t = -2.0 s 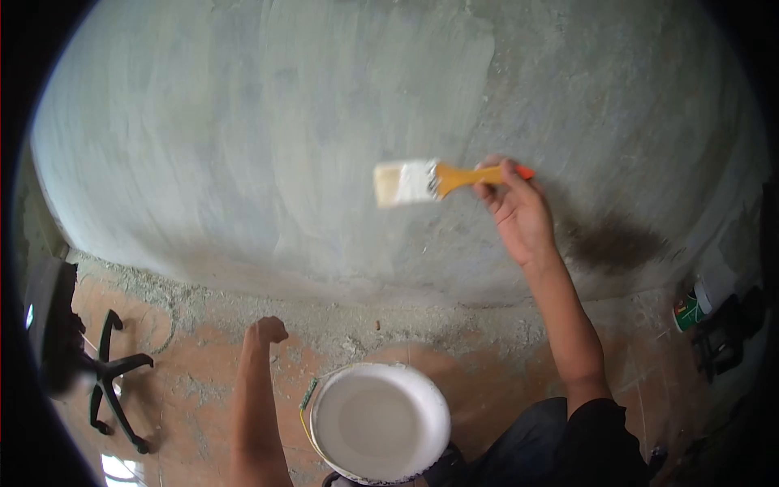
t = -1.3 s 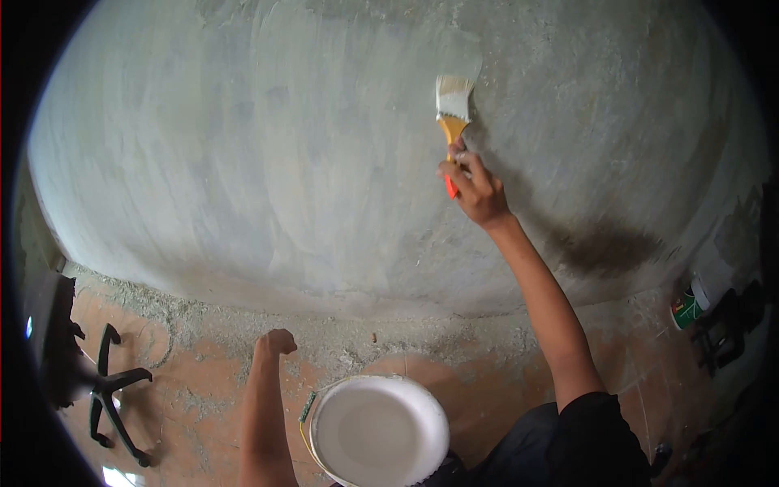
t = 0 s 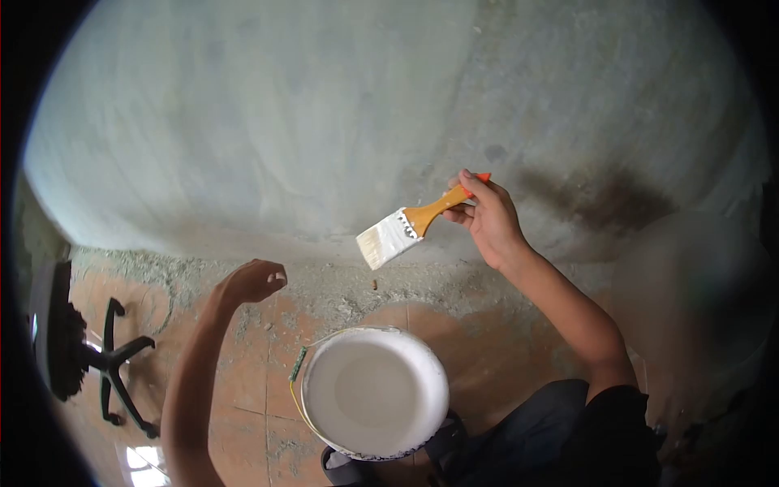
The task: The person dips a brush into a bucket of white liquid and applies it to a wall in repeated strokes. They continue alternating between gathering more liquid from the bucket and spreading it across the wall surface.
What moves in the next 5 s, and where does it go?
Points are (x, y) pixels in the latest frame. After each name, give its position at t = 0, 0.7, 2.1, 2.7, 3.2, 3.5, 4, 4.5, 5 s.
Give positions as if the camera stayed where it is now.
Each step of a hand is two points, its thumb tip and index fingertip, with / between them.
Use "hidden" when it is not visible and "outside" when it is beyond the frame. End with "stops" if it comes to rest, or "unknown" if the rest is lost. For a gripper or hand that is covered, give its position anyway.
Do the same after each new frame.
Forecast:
paintbrush with yellow handle: (416, 220) (438, 319) (391, 383) (386, 381) (385, 380) (384, 384) (387, 393) (387, 386) (404, 375)
left hand: (282, 281)/(283, 281) (344, 305)/(355, 310) (318, 310)/(313, 301) (318, 312)/(313, 305) (314, 314)/(310, 307) (315, 314)/(311, 307) (314, 316)/(310, 309) (313, 320)/(310, 312) (322, 323)/(322, 322)
right hand: (469, 170)/(456, 185) (466, 271)/(455, 289) (406, 380)/(406, 377) (399, 378)/(398, 379) (401, 382)/(398, 380) (402, 388)/(398, 385) (403, 400)/(395, 397) (397, 384)/(399, 377) (425, 373)/(426, 363)

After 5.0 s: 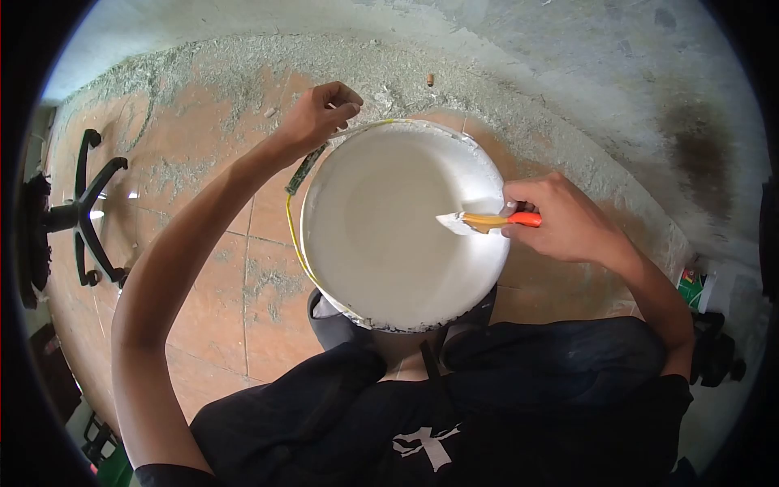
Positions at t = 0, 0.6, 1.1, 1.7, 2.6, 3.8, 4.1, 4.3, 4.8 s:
paintbrush with yellow handle: (477, 222) (491, 225) (495, 229) (492, 220) (469, 259) (497, 241) (496, 229) (498, 225) (498, 211)
left hand: (358, 107)/(356, 108) (362, 86)/(363, 115) (371, 94)/(367, 122) (372, 98)/(365, 124) (379, 108)/(364, 123) (379, 120)/(366, 133) stops
right hand: (512, 231)/(517, 214) (553, 235)/(541, 225) (521, 210)/(539, 220) (521, 219)/(543, 222) (498, 267)/(513, 255) (529, 235)/(535, 235) (521, 211)/(530, 217) (522, 205)/(535, 217) (517, 195)/(542, 209)

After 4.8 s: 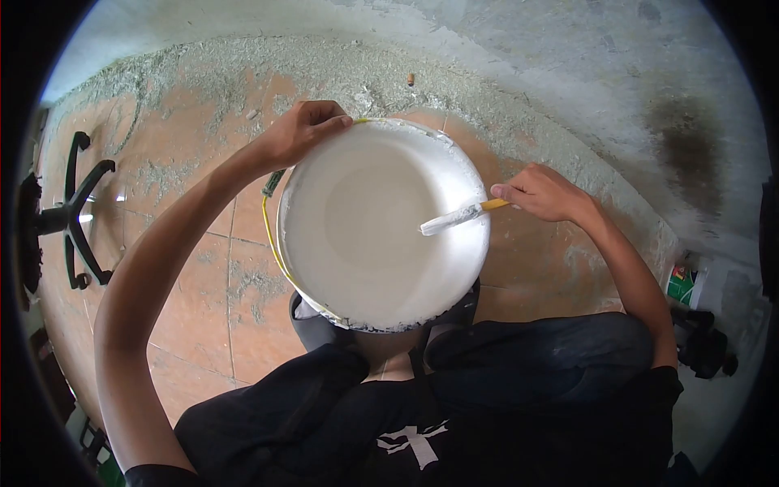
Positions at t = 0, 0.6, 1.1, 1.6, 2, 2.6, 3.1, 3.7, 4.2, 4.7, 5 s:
paintbrush with yellow handle: (476, 209) (478, 206) (480, 208) (482, 219) (481, 226) (459, 233) (409, 214) (394, 224) (403, 224) (446, 210) (471, 219)
right hand: (495, 192)/(521, 206) (496, 186)/(516, 208) (498, 189)/(514, 210) (498, 195)/(512, 206) (500, 210)/(508, 211) (496, 232)/(507, 227) (440, 218)/(444, 221) (408, 232)/(425, 234) (426, 234)/(433, 235) (491, 215)/(500, 205) (504, 213)/(514, 204)

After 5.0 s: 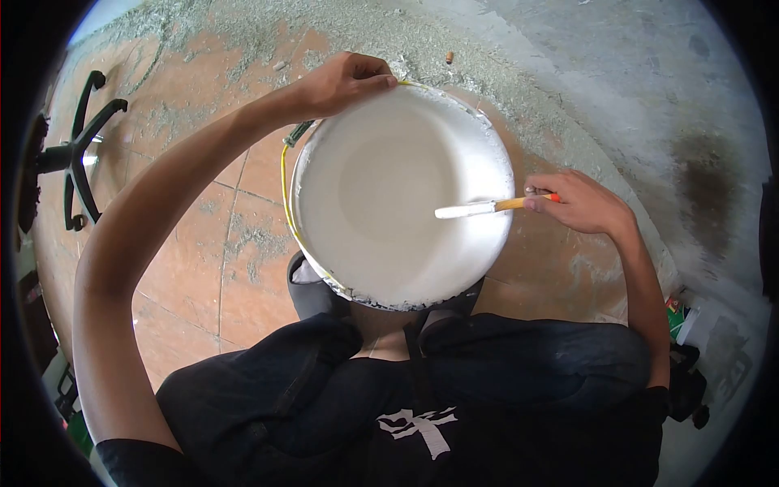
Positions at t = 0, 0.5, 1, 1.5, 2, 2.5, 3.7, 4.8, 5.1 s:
paintbrush with yellow handle: (497, 206) (500, 222) (503, 226) (503, 224) (500, 228) (504, 210) (508, 197) (492, 199) (490, 200)
white paint bucket with wire handle: (403, 196) (412, 196) (411, 196) (410, 195) (411, 196) (411, 195) (410, 195) (423, 197) (429, 198)
left hand: (400, 80)/(385, 96) (418, 79)/(405, 91) (419, 81)/(401, 94) (419, 80)/(402, 92) (420, 79)/(403, 91) (418, 82)/(408, 91) (420, 79)/(402, 93) (412, 64)/(402, 90) (383, 71)/(376, 109)
right hand: (531, 206)/(542, 199) (531, 225)/(533, 219) (528, 234)/(531, 233) (526, 239)/(542, 239) (526, 240)/(534, 238) (536, 205)/(539, 199) (534, 193)/(538, 190) (533, 189)/(532, 190) (531, 188)/(530, 191)

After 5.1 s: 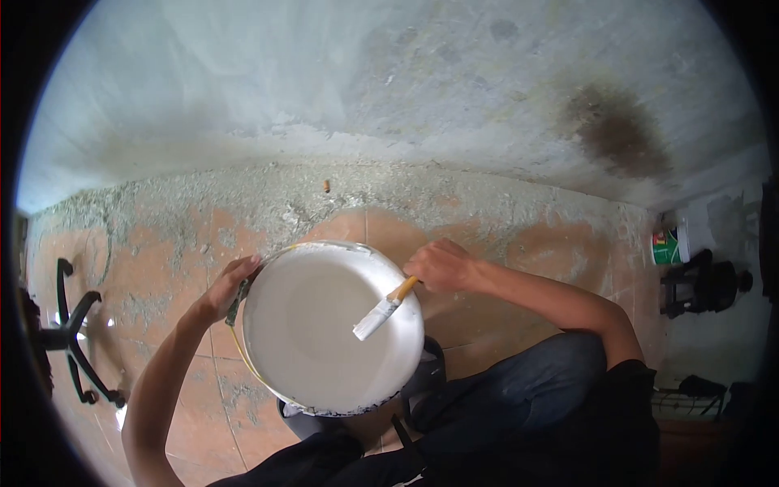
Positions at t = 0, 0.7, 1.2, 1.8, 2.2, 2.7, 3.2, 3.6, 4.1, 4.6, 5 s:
paintbrush with yellow handle: (392, 301) (391, 305) (384, 296) (393, 290) (390, 287) (392, 287) (392, 285) (394, 284) (396, 282) (395, 292) (399, 294)
left hand: (256, 255)/(269, 280) (256, 264)/(236, 292) (246, 313)/(234, 306) (244, 314)/(233, 309) (247, 311)/(244, 306) (242, 294)/(261, 303) (242, 289)/(267, 298) (240, 288)/(269, 293) (239, 286)/(266, 293) (247, 285)/(234, 293) (252, 289)/(233, 291)

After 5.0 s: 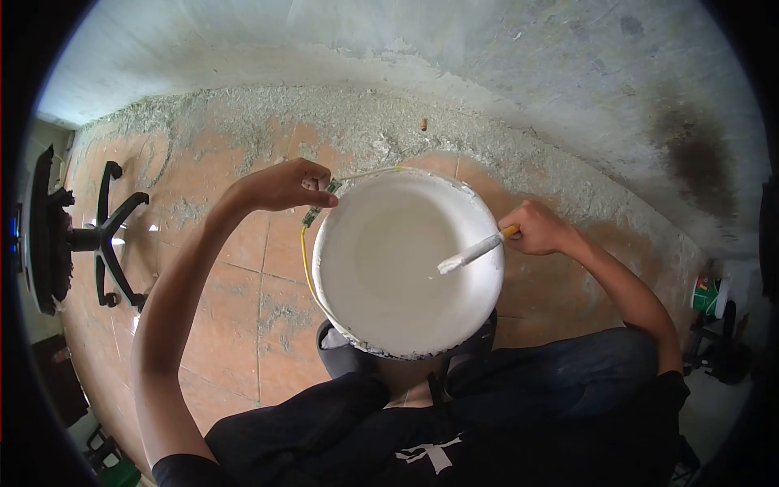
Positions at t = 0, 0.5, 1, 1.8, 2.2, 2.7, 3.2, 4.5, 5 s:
left hand: (339, 203)/(315, 203) (411, 184)/(413, 168) (428, 169)/(423, 167) (424, 155)/(416, 158) (421, 170)/(420, 167) (425, 167)/(419, 167) (423, 160)/(419, 167) (431, 156)/(425, 150) (436, 174)/(428, 171)

